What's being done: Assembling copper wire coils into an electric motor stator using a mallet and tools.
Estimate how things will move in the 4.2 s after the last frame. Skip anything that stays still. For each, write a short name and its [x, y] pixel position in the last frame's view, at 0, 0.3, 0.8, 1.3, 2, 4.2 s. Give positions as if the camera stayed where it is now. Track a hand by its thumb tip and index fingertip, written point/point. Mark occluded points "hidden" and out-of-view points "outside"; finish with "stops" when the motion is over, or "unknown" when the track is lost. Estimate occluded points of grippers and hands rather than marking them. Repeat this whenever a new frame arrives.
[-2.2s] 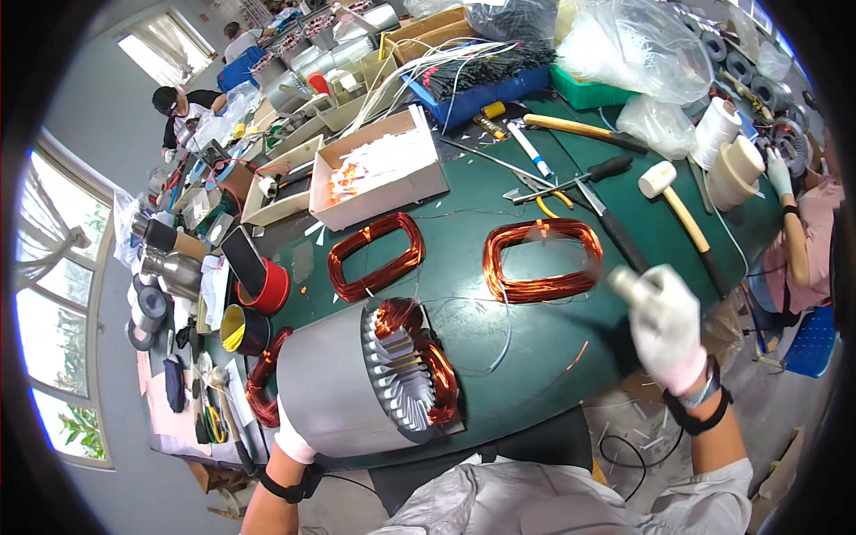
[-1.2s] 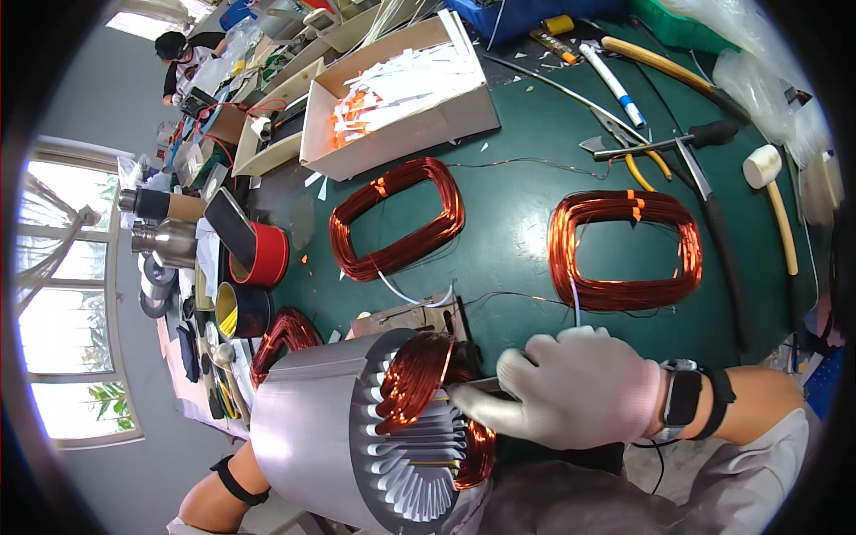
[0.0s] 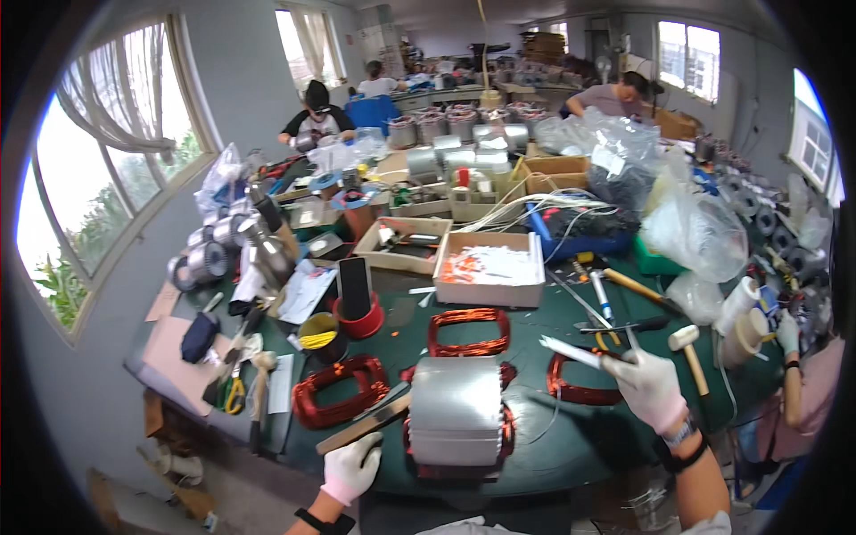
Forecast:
flat metal blade tool: [575, 353] [533, 275] [634, 380] [646, 407] stops
black-handled metal pressing rod: [622, 328] [622, 328] [622, 328] [622, 328] [623, 328] [518, 419]
flat wooden stick: [364, 424] [367, 427] [368, 424] [356, 434] hidden [378, 401]
left hand: [378, 449]/[378, 439] [380, 455]/[382, 447] [376, 454]/[380, 446] [373, 450]/[374, 439] [379, 431]/[382, 418] unknown
right hand: [619, 372]/[608, 367] [563, 297]/[556, 268] [646, 411]/[652, 399] [641, 384]/[652, 368] [640, 354]/[654, 352] [523, 430]/[556, 423]

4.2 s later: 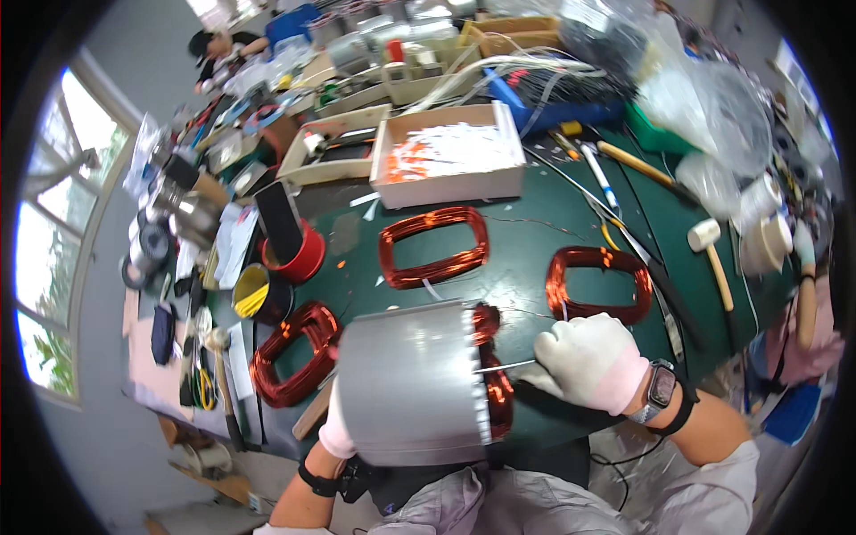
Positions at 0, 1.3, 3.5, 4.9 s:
black-handled metal pressing rod: [515, 364] [557, 377] [585, 361] hidden
right hand: [523, 378]/[566, 362] [588, 383]/[624, 368] [635, 380]/[631, 371] [537, 495]/[535, 500]

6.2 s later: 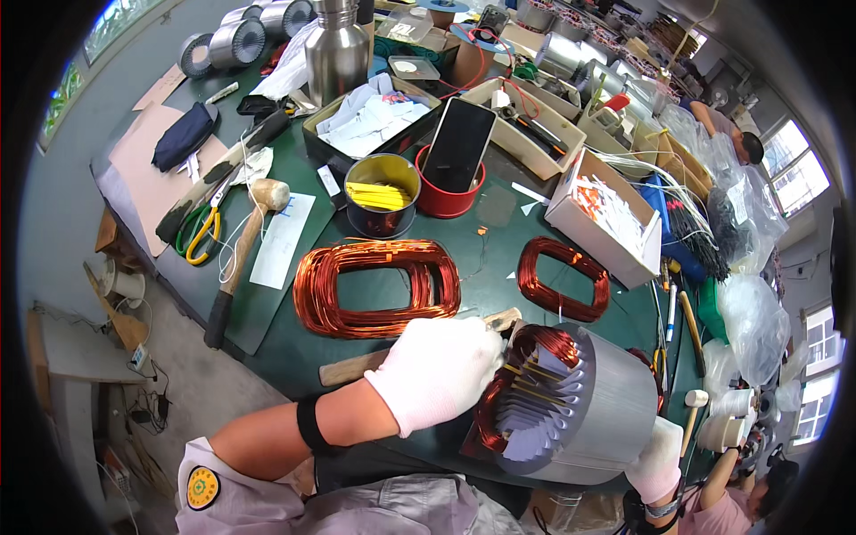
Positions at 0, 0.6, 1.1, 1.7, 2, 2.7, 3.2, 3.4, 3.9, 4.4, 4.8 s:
black-handled metal pressing rod: hidden hidden [594, 410] [603, 407] [602, 413] [672, 421] [714, 406] [715, 402] [692, 305] [689, 301] [682, 318]
small flat steel pusher: hidden hidden hidden hidden hidden [440, 347] [458, 350] [453, 304] [471, 357] [484, 361] [497, 353]
left hand: [495, 361]/[480, 353] [488, 365]/[475, 358] [475, 355]/[460, 343] [465, 341]/[438, 331] [470, 343]/[453, 334] [438, 321]/[444, 316] [441, 323]/[439, 317] [422, 315]/[423, 305] [436, 355]/[452, 346] [474, 360]/[467, 351] [483, 361]/[478, 344]
right hand: [619, 435]/[626, 431] [608, 434]/[628, 434] [598, 420]/[612, 416] [617, 423]/[626, 415] [618, 428]/[627, 422] [674, 444]/[657, 452] [696, 430]/[669, 433] [699, 428]/[671, 430] [672, 369]/[669, 353] [655, 373]/[655, 348] [659, 375]/[663, 357]

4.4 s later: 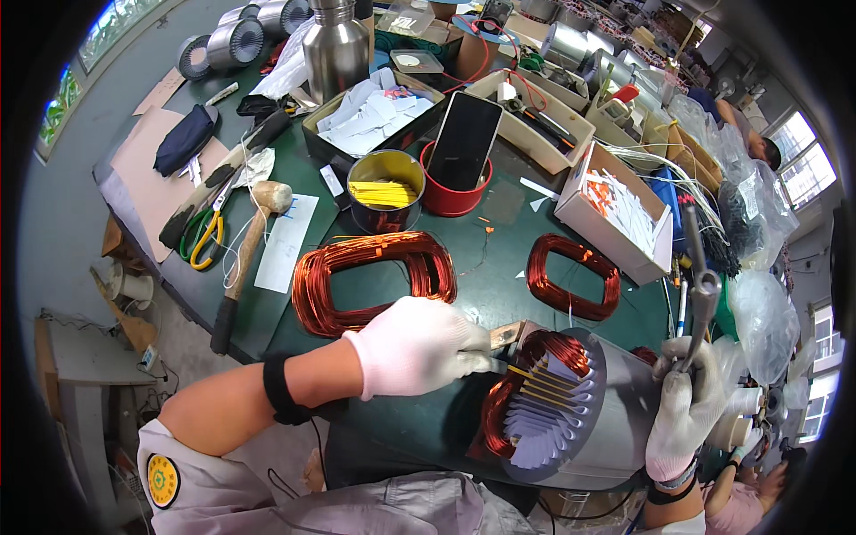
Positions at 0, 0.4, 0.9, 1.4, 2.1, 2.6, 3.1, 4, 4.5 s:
grey steel motor stator: [578, 408] [578, 408] [577, 409] [566, 393] [500, 365] [601, 413] [606, 422] [513, 371] [494, 369]
black-handled metal pressing rod: [701, 308] [689, 321] [638, 412] [626, 430] [678, 418] stops
left hand: [481, 364]/[474, 354] [490, 365]/[485, 347] [508, 334]/[535, 321] [464, 349]/[481, 299] [411, 373]/[421, 338] [383, 363]/[393, 333] [413, 358]/[423, 325] [482, 420]/[500, 392] [458, 407]/[467, 373]
right hand: [665, 381]/[666, 355] [668, 382]/[673, 363] [647, 448]/[649, 450] [629, 457]/[642, 461] [615, 449]/[616, 424] [654, 438]/[658, 390] [625, 459]/[656, 442] [641, 449]/[658, 436] [652, 481]/[667, 462]

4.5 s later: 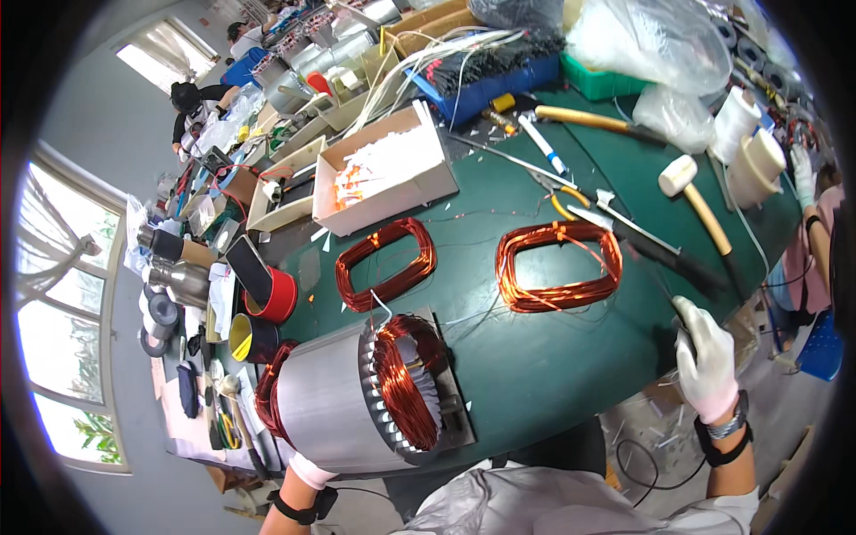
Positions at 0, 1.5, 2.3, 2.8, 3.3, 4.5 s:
grey steel motor stator: [354, 395] [341, 436] [385, 403] [334, 419] [337, 404] [347, 381]
flat metal blade tool: [665, 293] [421, 371] [498, 216] [409, 376] [408, 347] hidden
left hand: [387, 428]/[381, 398] [315, 441]/[314, 411] [391, 443]/[377, 419] [378, 482]/[373, 457] [352, 459]/[354, 435] [362, 436]/[362, 421]
right hand: [680, 340]/[673, 306] [473, 393]/[447, 378] [539, 297]/[530, 267] [447, 426]/[431, 382] [448, 416]/[429, 375] [480, 403]/[471, 366]

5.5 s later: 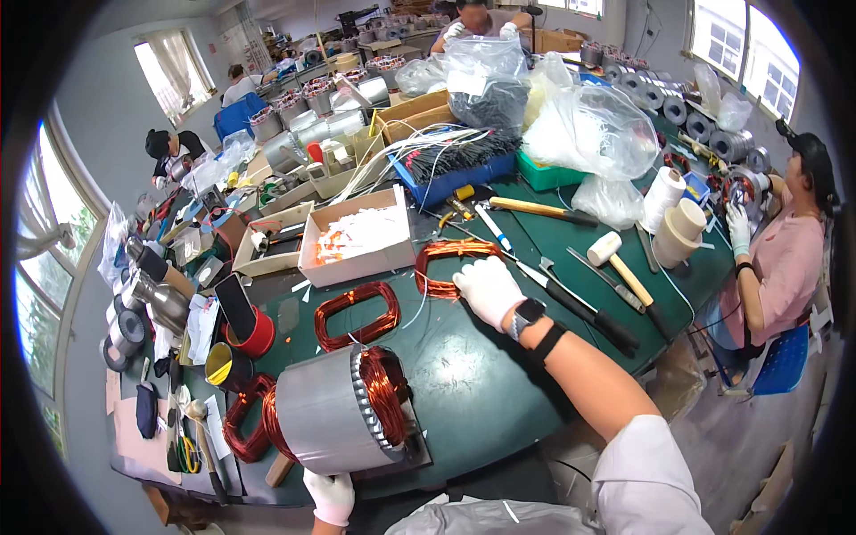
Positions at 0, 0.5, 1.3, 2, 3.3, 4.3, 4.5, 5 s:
grey steel motor stator: [334, 408] [322, 417] [334, 414] [348, 409] [341, 425] [332, 408] [327, 416] [327, 415]
black-handled metal pressing rod: [582, 300] [582, 300] [582, 300] [582, 300] [572, 298] [439, 399] [437, 402] [371, 393]
left hand: [336, 461]/[337, 452] [325, 467]/[329, 458] [332, 463]/[335, 455] [337, 460]/[331, 451] [312, 466]/[304, 454] [264, 453]/[233, 406] [254, 455]/[217, 409] [260, 463]/[226, 407]
right hand: [466, 288]/[465, 287] [396, 339]/[377, 315] [408, 308]/[404, 296] [303, 325]/[298, 318] [598, 330]/[596, 316] [505, 402]/[469, 388] [495, 389]/[489, 380] [417, 411]/[400, 404]

